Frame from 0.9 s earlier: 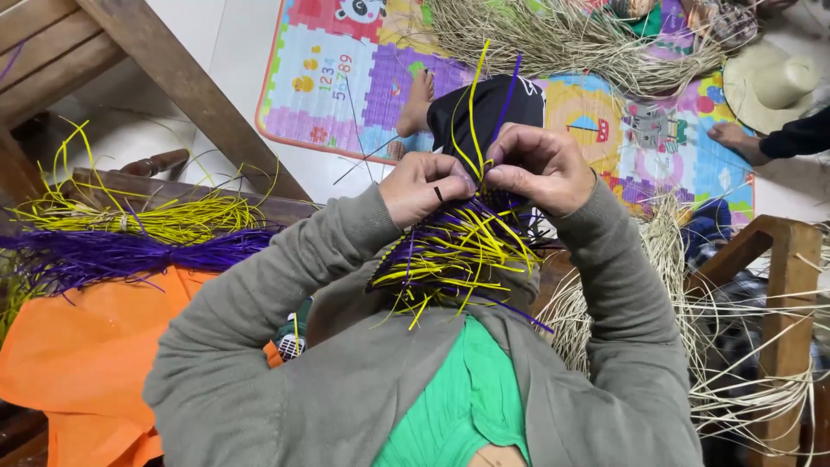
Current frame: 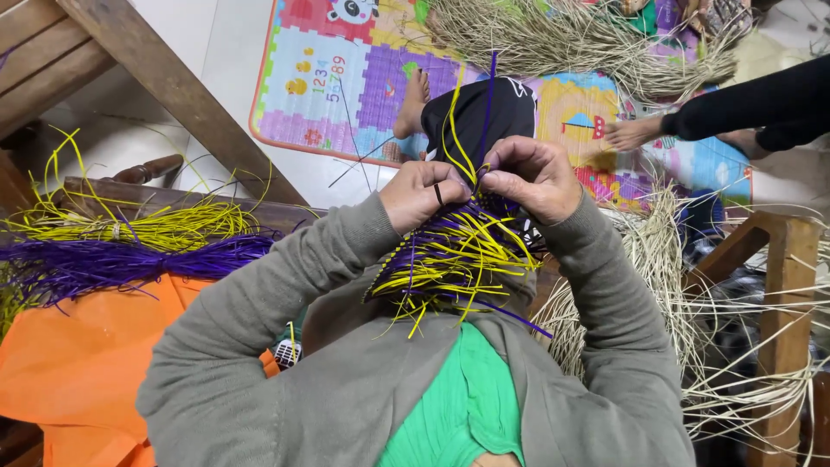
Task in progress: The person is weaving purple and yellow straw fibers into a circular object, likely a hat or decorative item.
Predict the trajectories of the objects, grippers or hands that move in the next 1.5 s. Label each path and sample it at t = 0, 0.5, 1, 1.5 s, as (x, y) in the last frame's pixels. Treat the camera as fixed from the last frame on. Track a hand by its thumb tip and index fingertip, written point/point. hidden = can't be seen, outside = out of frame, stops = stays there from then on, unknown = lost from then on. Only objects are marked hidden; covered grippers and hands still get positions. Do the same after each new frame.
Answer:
right hand: (484, 179)/(488, 173) (483, 179)/(487, 172) (478, 185)/(485, 183) (484, 187)/(490, 190)

